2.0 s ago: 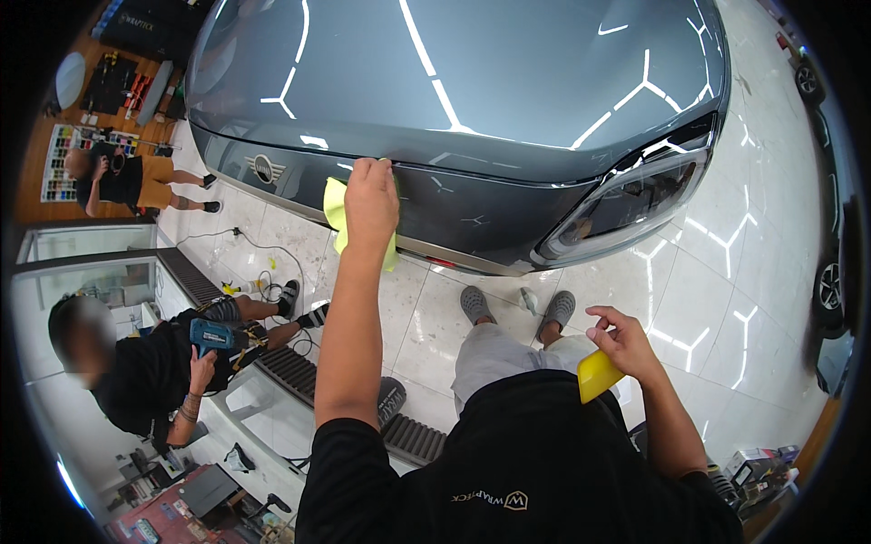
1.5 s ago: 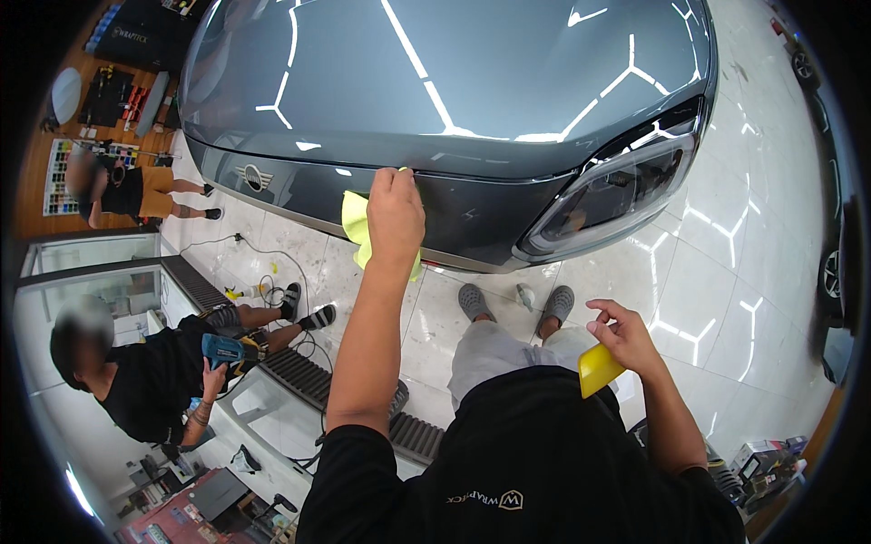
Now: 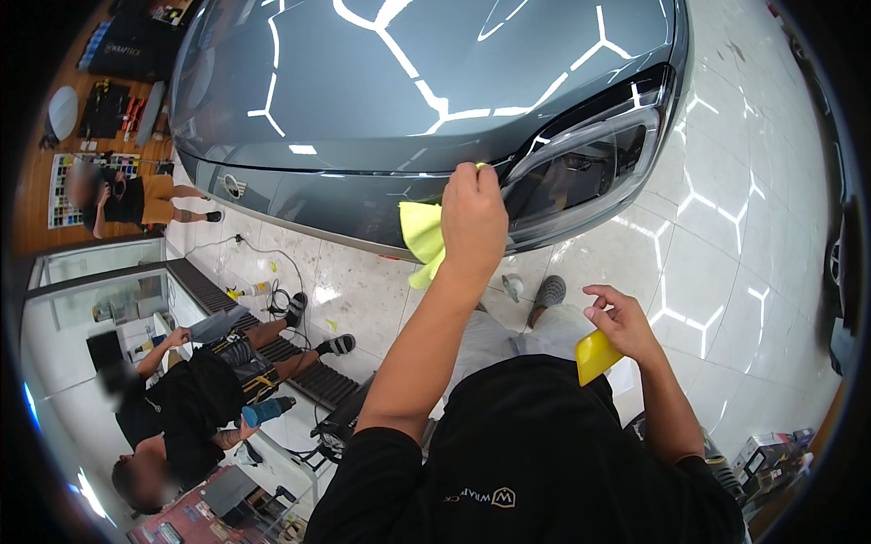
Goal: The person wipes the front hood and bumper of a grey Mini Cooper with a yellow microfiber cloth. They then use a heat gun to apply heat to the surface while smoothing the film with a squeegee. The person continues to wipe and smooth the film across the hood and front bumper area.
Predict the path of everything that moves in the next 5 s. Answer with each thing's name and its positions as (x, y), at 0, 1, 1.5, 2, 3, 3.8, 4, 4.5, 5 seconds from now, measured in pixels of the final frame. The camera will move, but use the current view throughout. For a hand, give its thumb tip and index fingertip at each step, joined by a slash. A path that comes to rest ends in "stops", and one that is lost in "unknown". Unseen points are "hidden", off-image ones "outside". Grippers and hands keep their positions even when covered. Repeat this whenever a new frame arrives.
yellow microfiber cloth: (423, 235) (497, 347) (546, 289) (442, 270) (393, 205) (412, 197) (420, 193) (415, 172) (425, 142)
yellow squeegee: (596, 355) (511, 299) hidden hidden hidden hidden hidden hidden hidden
left hand: (489, 183)/(488, 171) (481, 300)/(491, 290) (508, 326)/(503, 304) (410, 233)/(410, 210) (373, 176)/(403, 148) (397, 176)/(424, 145) (393, 168)/(420, 135) (424, 170)/(458, 142) (441, 161)/(481, 137)
right hand: (590, 312)/(586, 296) (518, 309)/(523, 287) (534, 297)/(527, 223) (437, 235)/(444, 188) (345, 161)/(337, 146) (352, 159)/(346, 141) (355, 156)/(349, 138) (371, 150)/(366, 129) (370, 122)/(376, 98)

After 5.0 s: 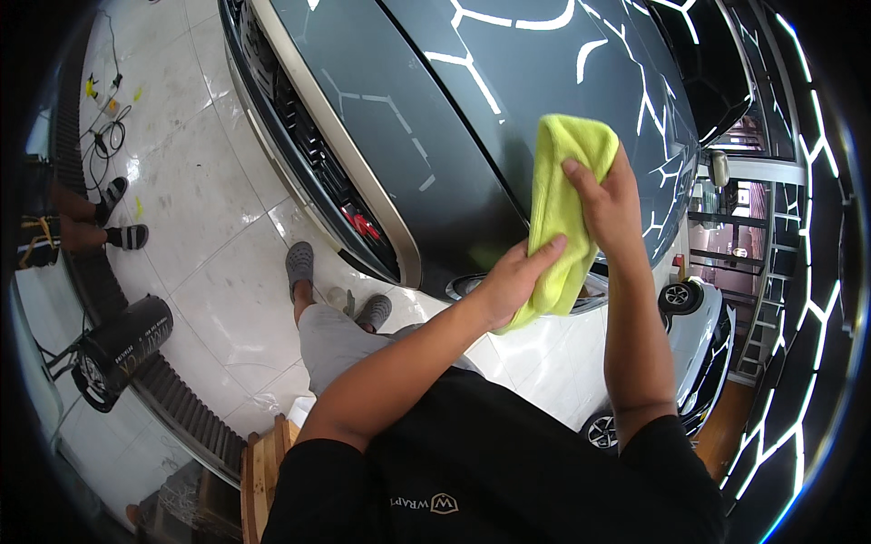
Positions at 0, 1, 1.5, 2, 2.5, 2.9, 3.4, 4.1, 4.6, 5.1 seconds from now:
yellow microfiber cloth: (559, 211) (550, 215) (533, 265) (557, 279) (542, 279) (536, 267) (566, 273) (561, 327) (474, 370) (440, 193)
yellow squeegee: hidden hidden hidden hidden hidden hidden hidden hidden (493, 361) (510, 323)
left hand: (557, 236)/(574, 242) (554, 244)/(574, 249) (556, 278)/(567, 278) (575, 302)/(578, 297) (562, 290)/(571, 291) (552, 277)/(565, 279) (576, 290)/(582, 293) (559, 329)/(548, 283) (468, 351)/(458, 342) (444, 128)/(434, 116)
right hand: (562, 157)/(570, 144) (556, 165)/(577, 155) (528, 219)/(547, 206) (569, 246)/(585, 237) (543, 240)/(562, 230) (541, 225)/(560, 217) (576, 248)/(591, 237) (571, 323)/(569, 299) (486, 374)/(474, 363) (515, 332)/(508, 315)

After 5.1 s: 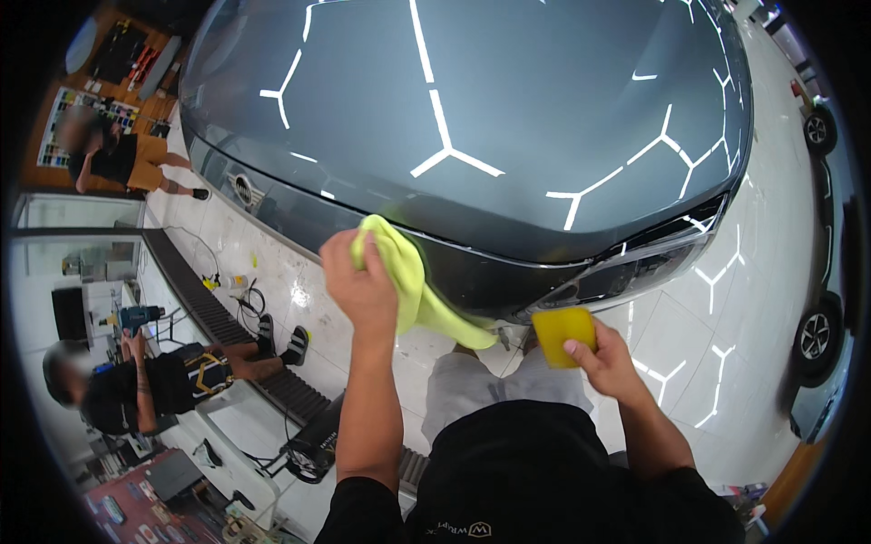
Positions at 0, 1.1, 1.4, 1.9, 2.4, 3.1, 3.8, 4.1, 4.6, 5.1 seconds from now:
yellow microfiber cloth: (406, 279) (404, 272) (404, 272) (446, 283) (520, 293) (583, 341) (431, 296) (492, 264) (556, 310) (415, 253)
yellow squeegee: (563, 335) (554, 368) (559, 372) (569, 374) (590, 372) (598, 363) (553, 410) (501, 425) (568, 463) (529, 439)
left hand: (370, 237)/(361, 232) (381, 229)/(376, 225) (378, 229)/(377, 225) (425, 244)/(428, 239) (500, 266)/(503, 258) (580, 338)/(576, 331) (424, 316)/(428, 292) (499, 304)/(503, 283) (519, 299)/(539, 290) (483, 287)/(497, 273)
right hand: (568, 343)/(563, 325) (557, 375)/(555, 364) (561, 379)/(558, 368) (571, 381)/(568, 372) (592, 377)/(588, 369) (608, 371)/(604, 332) (557, 413)/(560, 396) (504, 429)/(507, 417) (568, 466)/(572, 455) (531, 443)/(536, 433)

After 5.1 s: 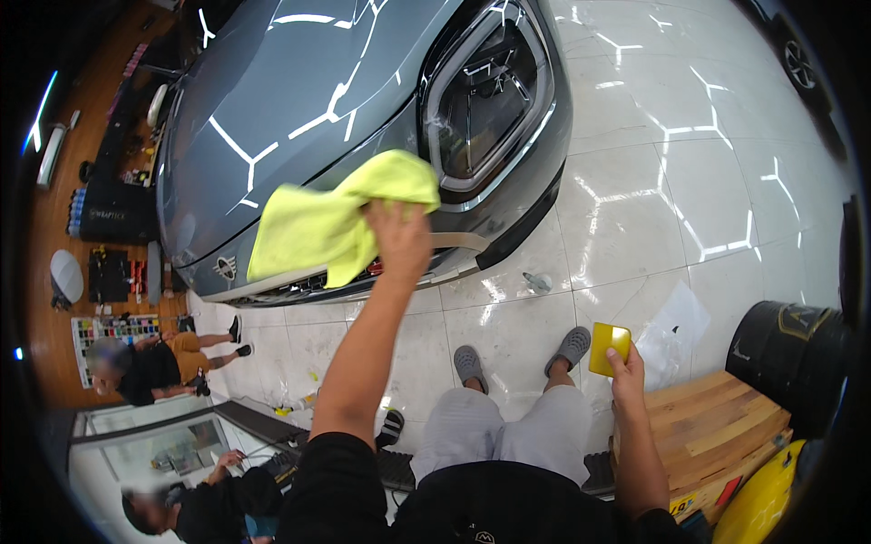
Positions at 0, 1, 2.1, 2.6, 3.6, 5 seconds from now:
yellow microfiber cloth: (333, 220) (489, 347) (584, 183) (545, 68) (440, 444) (436, 487)
yellow squeegee: (608, 348) (556, 358) hidden hidden (634, 470) outside
left hand: (415, 216)/(411, 194) (467, 308)/(479, 312) (576, 188)/(562, 179) (581, 118)/(561, 106) (449, 473)/(446, 466) (443, 506)/(436, 494)
right hand: (612, 350)/(611, 337) (566, 376)/(570, 363) (595, 167)/(575, 163) (563, 57)/(546, 64) outside (285, 456)/(291, 436)

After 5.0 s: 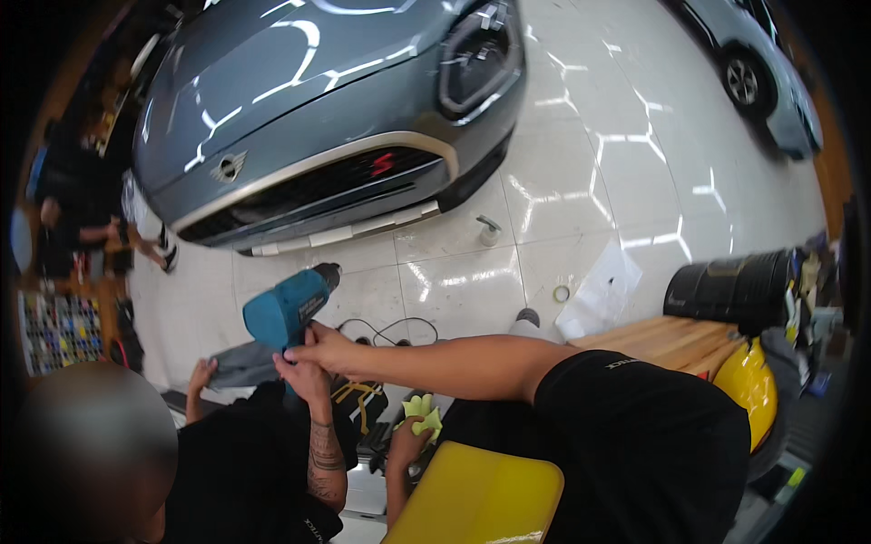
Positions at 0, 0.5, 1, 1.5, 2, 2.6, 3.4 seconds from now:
yellow microfiber cloth: (422, 413) (470, 374) (465, 422) (549, 296) (588, 135) (509, 106) (598, 77)
left hand: (433, 431)/(422, 424) (466, 417)/(451, 406) (465, 427)/(455, 418) (549, 312)/(542, 301) (553, 91)/(552, 93) (503, 105)/(500, 90) (573, 60)/(568, 65)
right hand: (289, 350)/(289, 338) (272, 346)/(292, 307) (358, 376)/(355, 344) (560, 305)/(555, 295) (612, 173)/(612, 160) (644, 197)/(641, 201) (602, 74)/(587, 63)

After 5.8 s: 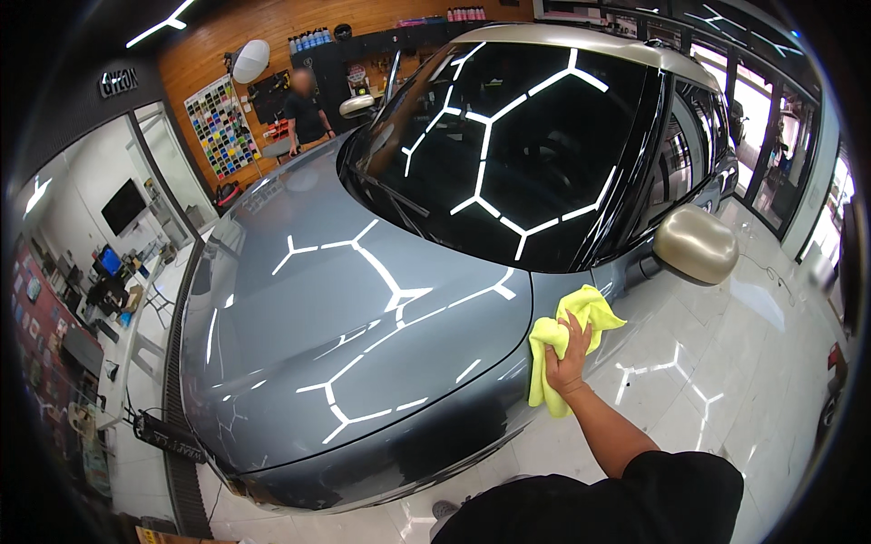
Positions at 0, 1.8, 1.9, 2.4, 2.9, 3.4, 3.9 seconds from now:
yellow microfiber cloth: (565, 333) (519, 428) (503, 480) outside hidden hidden hidden
right hand: (549, 346)/(564, 321) (528, 439)/(520, 415) (518, 478)/(502, 462) outside unknown

